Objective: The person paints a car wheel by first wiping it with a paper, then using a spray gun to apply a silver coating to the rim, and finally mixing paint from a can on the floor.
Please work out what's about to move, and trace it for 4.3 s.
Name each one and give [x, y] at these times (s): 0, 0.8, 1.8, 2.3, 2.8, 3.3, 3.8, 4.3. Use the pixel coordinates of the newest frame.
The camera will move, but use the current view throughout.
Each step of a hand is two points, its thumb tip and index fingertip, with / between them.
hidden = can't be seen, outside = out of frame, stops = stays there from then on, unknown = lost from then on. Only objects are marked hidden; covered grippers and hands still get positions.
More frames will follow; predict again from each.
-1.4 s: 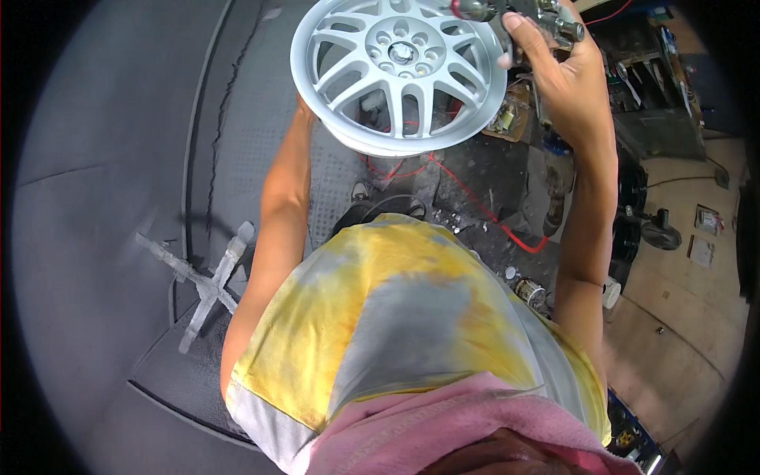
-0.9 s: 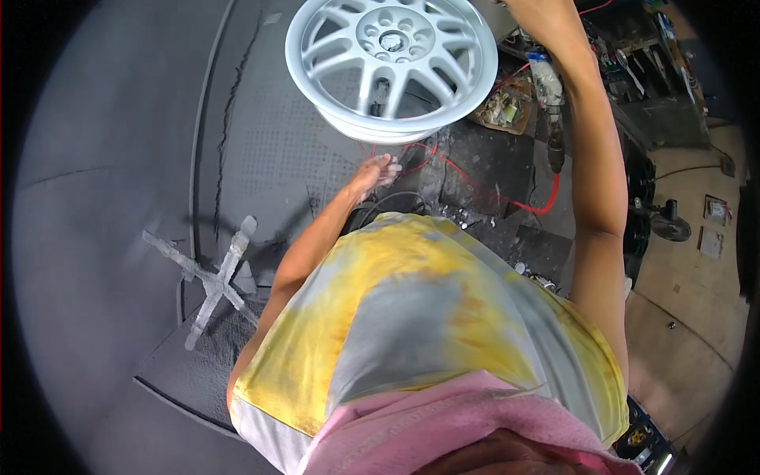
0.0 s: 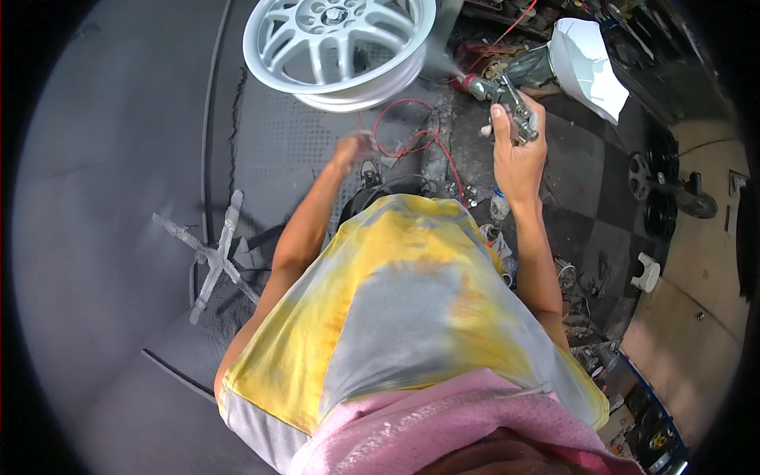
metal spray gun with paint cup: [503, 97] [420, 7] outside [417, 16] outside outside outside [354, 29]
red air hose: [449, 160] [415, 180] [412, 164] [399, 178] [326, 148] [484, 165] [538, 174] [502, 230]
silver alloy wheel: [340, 28] [340, 28] [340, 28] [340, 28] [340, 28] [341, 26] [341, 25] [341, 99]
left hand: [365, 136]/[374, 135] [381, 148]/[389, 151] [375, 115]/[385, 119] [364, 110]/[371, 112] [345, 119]/[352, 115] [362, 106]/[366, 102] [401, 89]/[403, 85] [455, 135]/[466, 117]
right hand: [497, 109]/[509, 96] [408, 23]/[423, 5] outside [410, 27]/[423, 12] outside outside [489, 2]/outside [350, 57]/[342, 28]

